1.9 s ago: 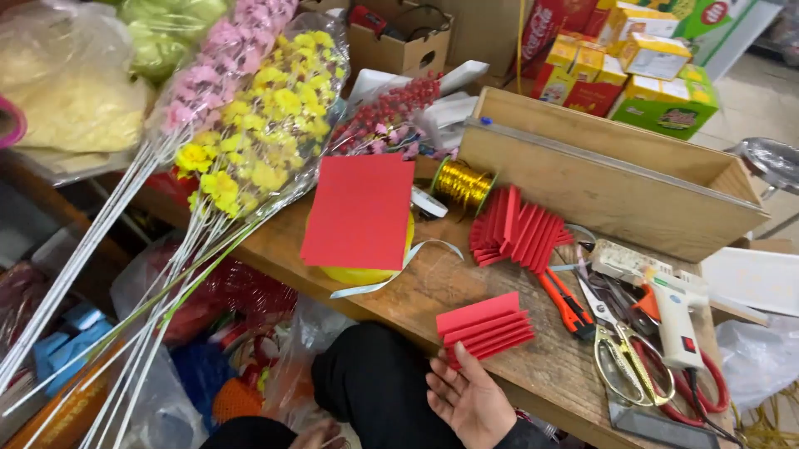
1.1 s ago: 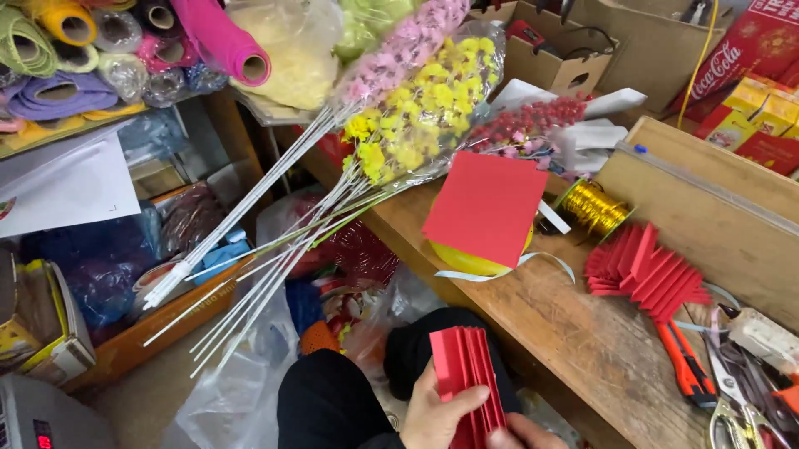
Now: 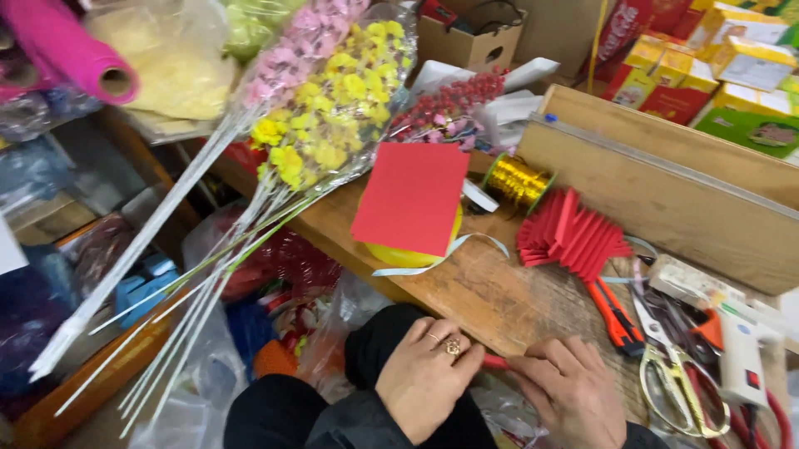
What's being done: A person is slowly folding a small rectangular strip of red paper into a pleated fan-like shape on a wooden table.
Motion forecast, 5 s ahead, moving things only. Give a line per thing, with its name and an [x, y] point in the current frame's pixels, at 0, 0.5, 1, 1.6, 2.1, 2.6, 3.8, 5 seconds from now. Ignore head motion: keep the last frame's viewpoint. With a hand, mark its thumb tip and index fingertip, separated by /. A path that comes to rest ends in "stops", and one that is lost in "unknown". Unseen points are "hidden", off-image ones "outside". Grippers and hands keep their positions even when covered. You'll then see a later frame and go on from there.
pleated red paper strip: [494, 362] [520, 314] [513, 315] [505, 309] [517, 311] [530, 312] [506, 310] [553, 267]
left hand: [473, 366]/[483, 343] [498, 319]/[507, 304] [496, 309]/[504, 303] [498, 312]/[505, 303] [486, 319]/[505, 296] [514, 344]/[518, 292] [468, 349]/[459, 291] [392, 414]/[375, 370]
right hand: [507, 372]/[506, 359] [541, 329]/[531, 315] [536, 316]/[534, 306] [513, 326]/[515, 301] unknown

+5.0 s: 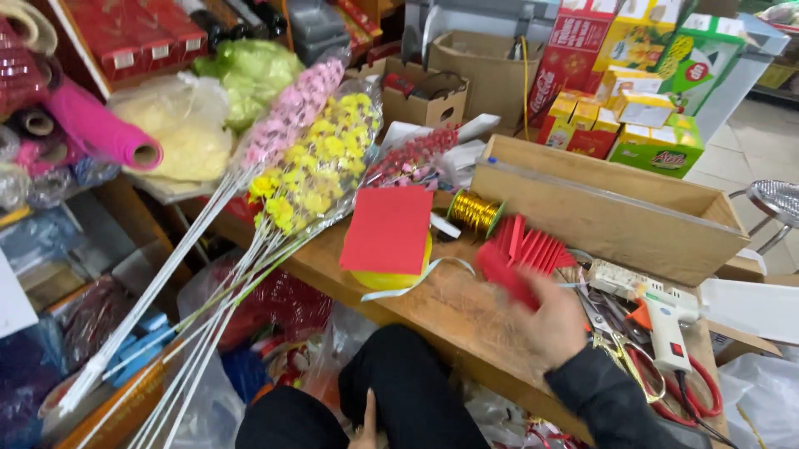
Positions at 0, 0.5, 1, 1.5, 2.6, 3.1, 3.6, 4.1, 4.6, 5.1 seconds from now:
pleated red paper strip: [506, 273] [512, 234] stops
red paper sheet: [388, 229] [388, 234] [415, 248] [474, 352] [481, 300] [482, 295] stops
right hand: [511, 303]/[517, 268] [426, 258]/[434, 272] [453, 277]/[451, 285] [524, 390]/[513, 398] [506, 353]/[502, 347] [505, 336]/[502, 336] [511, 335]/[507, 319] [490, 369]/[497, 332] [489, 370]/[496, 334] [504, 363]/[506, 332]

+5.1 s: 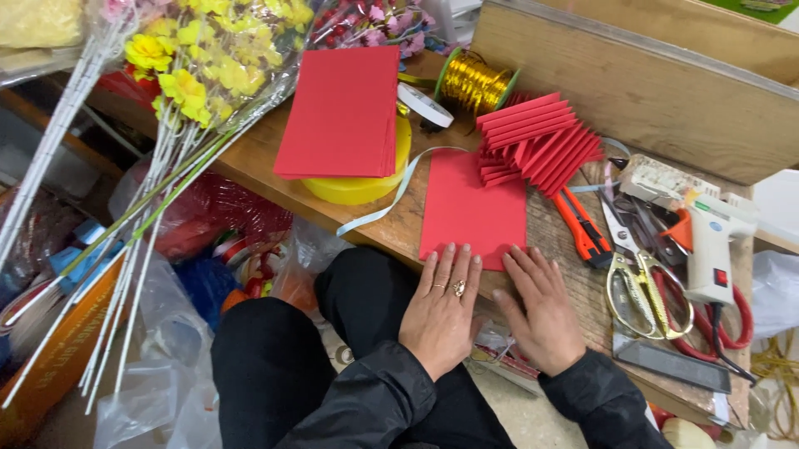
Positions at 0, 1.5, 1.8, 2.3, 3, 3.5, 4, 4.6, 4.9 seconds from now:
red paper sheet: [474, 210] [476, 206] [476, 207] [476, 211] [476, 211] [477, 214] [480, 242] [471, 254] [473, 259]
left hand: [484, 317]/[480, 257] [467, 316]/[480, 258] [468, 313]/[481, 260] [464, 318]/[479, 259] [447, 320]/[424, 242] [447, 316]/[426, 244] [446, 328]/[446, 288] [426, 335]/[416, 296] [416, 336]/[403, 300]
right hand: [498, 295]/[504, 255] [486, 294]/[490, 259] [483, 293]/[487, 257] [519, 299]/[520, 266] [519, 301]/[522, 263] [528, 302]/[530, 266] [479, 320]/[462, 315] [484, 308]/[481, 314] [494, 328]/[489, 327]

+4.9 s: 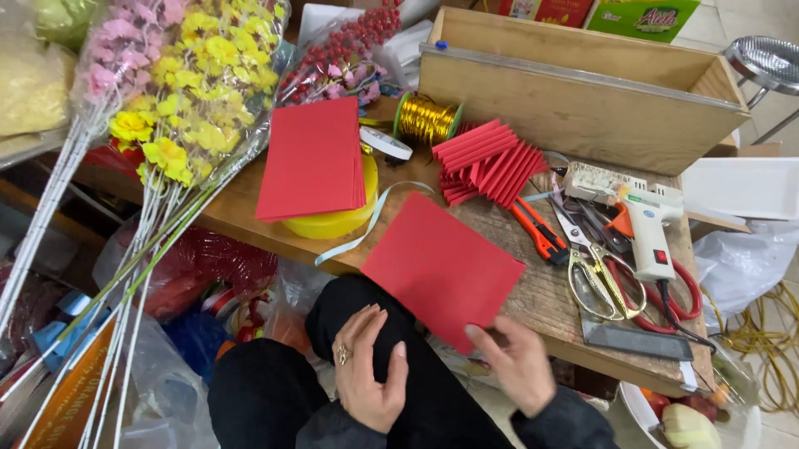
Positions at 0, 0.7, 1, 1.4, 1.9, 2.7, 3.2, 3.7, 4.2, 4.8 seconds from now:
red paper sheet: [443, 271] [435, 265] [434, 228] stops
left hand: [398, 345]/[382, 314] [433, 327]/[445, 306] [423, 272]/[430, 262] [427, 263]/[431, 257] [428, 266]/[427, 266] [458, 309]/[428, 268] [456, 314]/[429, 269] [466, 313]/[448, 266] [465, 312]/[449, 268] [470, 320]/[447, 265]
right hand: [470, 330]/[466, 331] [475, 313]/[464, 295] [467, 273]/[459, 263] [464, 255]/[459, 247] [460, 264]/[449, 262] [454, 294]/[449, 265] [458, 292]/[463, 257] [486, 286]/[480, 263] [463, 292]/[456, 266] [477, 291]/[478, 263]

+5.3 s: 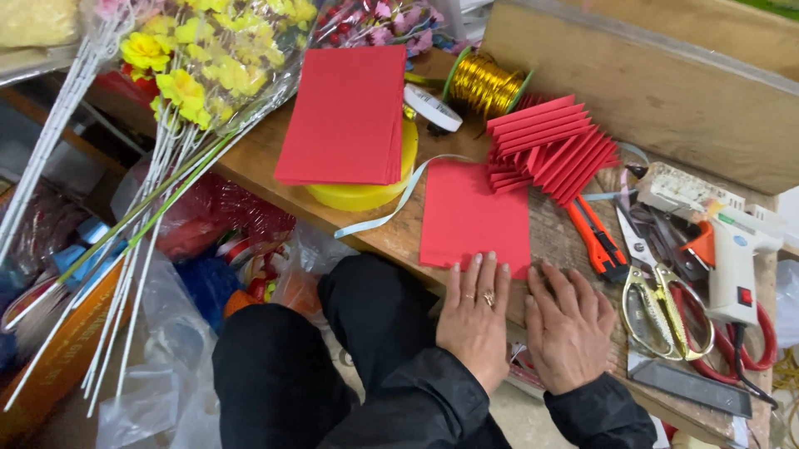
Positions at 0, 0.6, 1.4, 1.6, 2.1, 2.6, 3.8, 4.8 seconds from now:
red paper sheet: [476, 218] [476, 223] [499, 273] [485, 258] [484, 236] [487, 219] stops
left hand: [510, 352]/[506, 266] [439, 322]/[419, 255] [490, 361]/[478, 323] [466, 324]/[483, 302] [470, 269]/[480, 264] [479, 264]/[482, 251] [498, 296]/[478, 258] [503, 327]/[476, 261]
right hand: [530, 302]/[531, 270] [539, 308]/[541, 277] [552, 308]/[556, 290] [512, 310]/[505, 288] [521, 275]/[517, 260] [524, 266]/[522, 251] [525, 280]/[500, 267] [494, 291]/[488, 262]

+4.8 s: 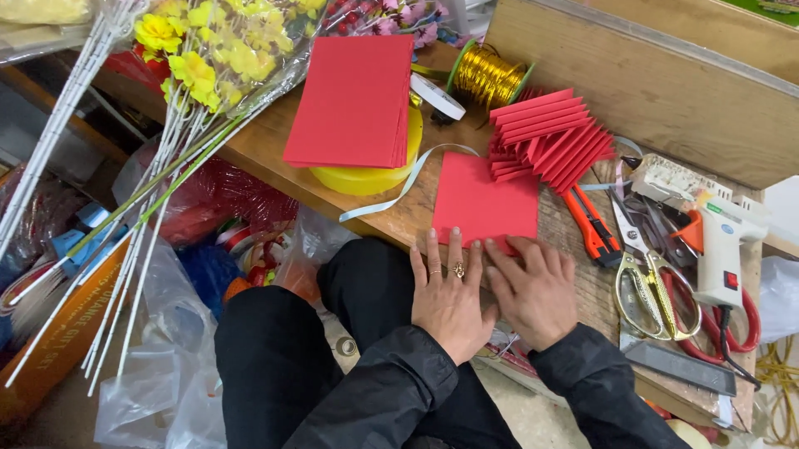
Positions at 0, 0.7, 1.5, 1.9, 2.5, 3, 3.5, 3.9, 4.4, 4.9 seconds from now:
red paper sheet: [486, 203] [486, 205] [488, 207] [488, 262] [490, 248] [488, 222] stops
left hand: [501, 307]/[476, 244] [517, 307]/[485, 242] [466, 299]/[438, 230] [489, 362]/[477, 336] [479, 308]/[483, 270] [470, 250]/[478, 245] [473, 263]/[470, 251] [476, 261]/[470, 254] [475, 273]/[476, 255] [469, 264]/[473, 248]
right hand: [493, 273]/[487, 246] [532, 279]/[527, 258] [541, 276]/[535, 255] [506, 312]/[493, 315] [515, 293]/[509, 271] [521, 260]/[516, 240] [517, 262]/[513, 247] [516, 265]/[514, 251] [518, 272]/[509, 259] [518, 267]/[509, 258]

